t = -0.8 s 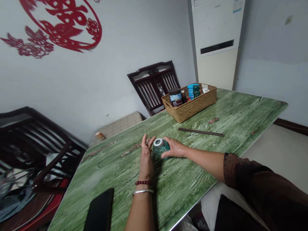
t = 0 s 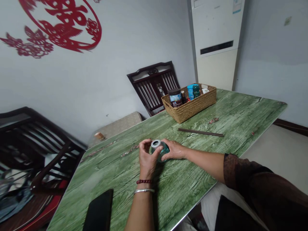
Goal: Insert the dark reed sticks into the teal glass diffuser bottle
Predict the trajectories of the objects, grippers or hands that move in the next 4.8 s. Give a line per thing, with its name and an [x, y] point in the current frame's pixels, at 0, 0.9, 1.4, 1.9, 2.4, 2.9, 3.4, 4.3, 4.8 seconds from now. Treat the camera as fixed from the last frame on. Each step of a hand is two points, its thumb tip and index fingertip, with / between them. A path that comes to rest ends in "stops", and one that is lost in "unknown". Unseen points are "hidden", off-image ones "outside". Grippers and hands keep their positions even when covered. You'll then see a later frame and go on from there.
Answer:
silver ring bottle cap: [155, 144] [145, 155] [138, 161] stops
bunch of dark reed sticks: [201, 132] [201, 132] [192, 131] [189, 133] hidden hidden hidden hidden hidden
dark reed stick: hidden hidden hidden hidden [180, 127] [156, 121] [153, 130] [148, 132] [148, 132]
dark reed stick: hidden hidden hidden hidden hidden hidden hidden [186, 140] [185, 128]
left hand: [160, 146]/[149, 142] [145, 150]/[140, 146] [167, 155]/[157, 142] stops
right hand: [161, 162]/[158, 145] [161, 162]/[158, 143] [193, 132]/[193, 129] [191, 133]/[191, 134] [184, 128]/[184, 129] [152, 121]/[156, 119] [151, 131]/[153, 131] [187, 138]/[187, 139] [183, 129]/[180, 127]

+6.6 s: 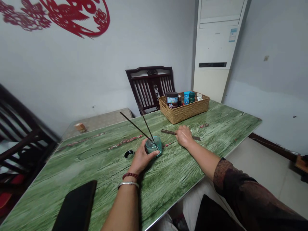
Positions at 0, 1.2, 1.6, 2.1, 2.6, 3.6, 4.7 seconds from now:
dark reed stick: hidden [174, 129] [159, 115] [149, 123] [139, 124] stops
dark reed stick: hidden hidden hidden hidden hidden [181, 136] [162, 108]
right hand: [176, 135]/[176, 135] [175, 130]/[174, 129] [159, 108]/[162, 105] [147, 120]/[147, 117] [177, 122]/[175, 124] [176, 135]/[176, 134] [161, 107]/[161, 105]

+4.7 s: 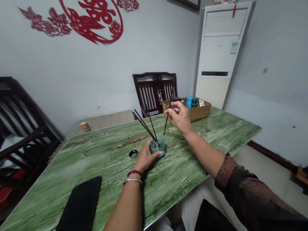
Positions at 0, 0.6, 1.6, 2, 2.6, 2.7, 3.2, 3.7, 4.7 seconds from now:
dark reed stick: [168, 111] [153, 125] [153, 125] [153, 125] [153, 125] [153, 125] [153, 125] hidden hidden
dark reed stick: hidden hidden [180, 140] [179, 141] [177, 113] [174, 108] [156, 121] [149, 125] hidden
right hand: [167, 110]/[167, 108] [153, 127]/[152, 125] [179, 139]/[179, 138] [178, 140]/[179, 140] [174, 115]/[175, 112] [170, 111]/[172, 110] [155, 122]/[155, 120] [160, 128]/[159, 125] [181, 137]/[181, 138]

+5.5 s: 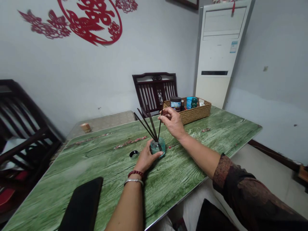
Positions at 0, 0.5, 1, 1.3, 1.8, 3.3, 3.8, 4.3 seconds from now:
teal glass diffuser bottle: [158, 148] [158, 148] [155, 141] [150, 134] [152, 131] [150, 131] [163, 148] [165, 147]
bunch of dark reed sticks: hidden hidden [142, 122] [138, 115] [142, 113] [142, 112] [157, 125] [181, 94]
dark reed stick: [161, 119] [153, 124] hidden hidden hidden hidden hidden hidden
left hand: [162, 152]/[157, 140] [163, 151]/[156, 139] [159, 144]/[152, 137] [153, 135]/[146, 128] [142, 129]/[133, 126] [156, 130]/[148, 124] [170, 149]/[164, 138] [143, 152]/[140, 150]
right hand: [159, 116]/[160, 114] [156, 133]/[155, 131] [171, 139]/[169, 137] [169, 140]/[167, 138] [170, 137]/[170, 135] [163, 128]/[165, 125] [153, 136]/[154, 135] [169, 104]/[165, 113]

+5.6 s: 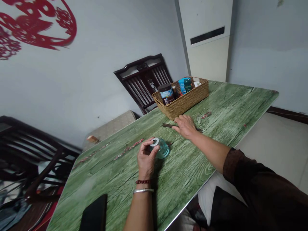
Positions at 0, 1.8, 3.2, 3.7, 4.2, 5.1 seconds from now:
teal glass diffuser bottle: [162, 149] [155, 148] stops
silver ring bottle cap: [154, 142] [148, 145] [151, 146] stops
bunch of dark reed sticks: [173, 126] [184, 128] stops
left hand: [159, 145]/[153, 144] [150, 144]/[147, 140] [154, 147]/[151, 141] [151, 147]/[151, 140] unknown
right hand: [172, 130]/[173, 125] [154, 160]/[153, 145] stops

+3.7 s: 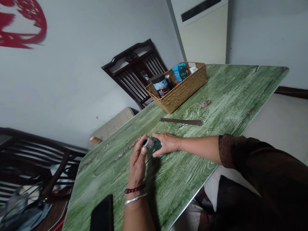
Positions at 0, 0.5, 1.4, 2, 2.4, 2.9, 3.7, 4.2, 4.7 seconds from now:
teal glass diffuser bottle: [154, 146] [155, 147] [155, 147] [154, 148] [155, 147] [154, 152] stops
right hand: [154, 158]/[151, 142] [154, 158]/[151, 144] [155, 158]/[150, 143] [155, 159]/[151, 143] [156, 157]/[151, 143] [152, 127]/[168, 128] [167, 141]/[182, 141] [167, 141]/[183, 140] [165, 147]/[182, 144]

